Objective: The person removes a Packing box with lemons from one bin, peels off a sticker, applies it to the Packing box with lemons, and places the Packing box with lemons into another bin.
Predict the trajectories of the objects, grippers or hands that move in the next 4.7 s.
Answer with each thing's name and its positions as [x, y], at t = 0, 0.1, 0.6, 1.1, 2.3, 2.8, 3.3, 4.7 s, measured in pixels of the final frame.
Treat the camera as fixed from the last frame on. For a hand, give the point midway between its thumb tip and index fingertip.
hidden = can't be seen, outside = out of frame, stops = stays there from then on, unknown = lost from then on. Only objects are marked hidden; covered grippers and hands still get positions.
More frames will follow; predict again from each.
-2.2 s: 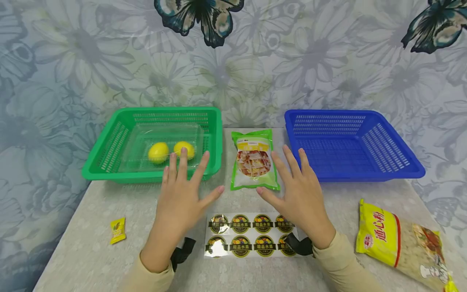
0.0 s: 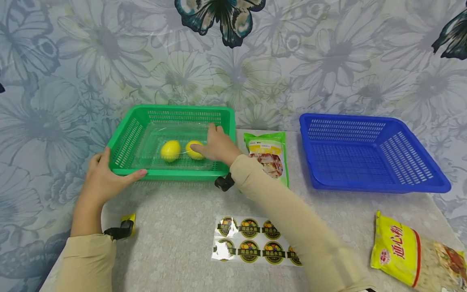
clear plastic box with lemons: [176, 145] [176, 145] [174, 145] [173, 145] [173, 143] [171, 141] [172, 139] [173, 130]
right hand: [196, 134] [197, 134] [194, 137] [194, 136] [186, 147] [190, 132] [192, 127] [201, 109]

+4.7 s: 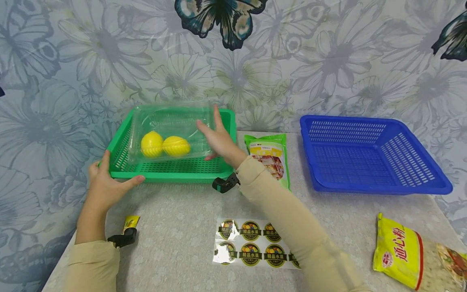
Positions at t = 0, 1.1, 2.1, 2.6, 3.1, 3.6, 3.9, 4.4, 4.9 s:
clear plastic box with lemons: [174, 132] [206, 126] [245, 159] [262, 175] [270, 187] [280, 198] [282, 205] [281, 206] [277, 206]
right hand: [201, 111] [239, 105] [282, 141] [300, 159] [310, 172] [321, 183] [321, 189] [317, 190] [313, 189]

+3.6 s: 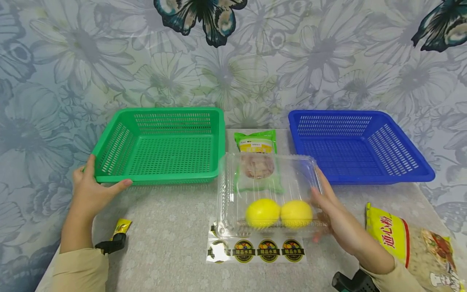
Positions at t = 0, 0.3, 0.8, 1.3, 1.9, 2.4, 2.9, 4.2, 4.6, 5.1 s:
clear plastic box with lemons: [269, 195] [272, 202] [271, 203] [267, 203] [266, 205] [266, 209] stops
right hand: [309, 177] [310, 184] [306, 185] [302, 184] [302, 186] [302, 190] [303, 191] [300, 194] [298, 193] [296, 192]

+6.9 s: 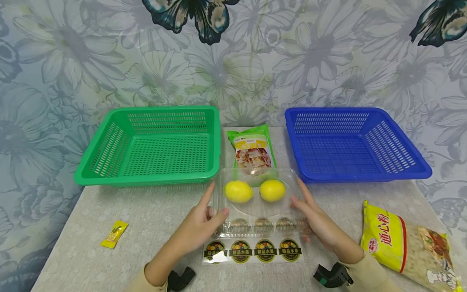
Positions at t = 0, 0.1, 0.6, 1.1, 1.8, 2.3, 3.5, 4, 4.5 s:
left hand: [215, 194] [215, 193] [216, 190] [218, 190] [215, 189] [215, 190] [214, 192] [208, 191] [205, 220]
right hand: [289, 186] [288, 185] [287, 183] [288, 184] [286, 182] [287, 184] [288, 186] [291, 188] [296, 215]

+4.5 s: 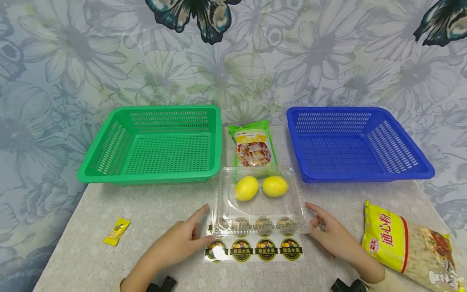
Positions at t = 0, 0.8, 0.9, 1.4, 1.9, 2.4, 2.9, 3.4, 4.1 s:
white sheet of round stickers: [253, 239] [253, 243] [253, 243] [247, 259] [248, 269] [253, 267] [260, 240] [264, 247] [265, 243]
round black and gold sticker: [220, 228] [220, 228] [220, 228] [210, 251] [210, 258] [211, 254] [218, 226] [223, 238] [223, 233]
left hand: [206, 219] [210, 236] [210, 238] [204, 258] [200, 269] [203, 266] [201, 241] [209, 252] [208, 247]
right hand: [297, 215] [284, 249] [285, 251] [284, 256] [287, 260] [290, 254] [298, 230] [300, 237] [303, 228]

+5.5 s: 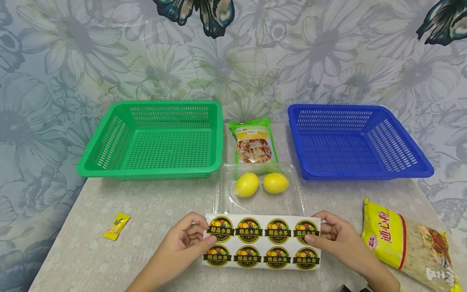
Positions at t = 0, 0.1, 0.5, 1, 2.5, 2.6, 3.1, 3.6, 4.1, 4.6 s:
white sheet of round stickers: [263, 242] [263, 242] [260, 248] [260, 254] [270, 273] [269, 273] [262, 269] stops
round black and gold sticker: [220, 229] [221, 228] [223, 239] [227, 245] [234, 259] [235, 257] [237, 254] [247, 225] [258, 191] [257, 188]
left hand: [205, 235] [206, 234] [212, 242] [215, 248] [221, 266] [221, 267] [222, 265] [232, 231] [241, 197] [244, 188]
right hand: [301, 231] [302, 232] [300, 229] [278, 234] [239, 264] [239, 264] [242, 260] [252, 229] [262, 196] [261, 192]

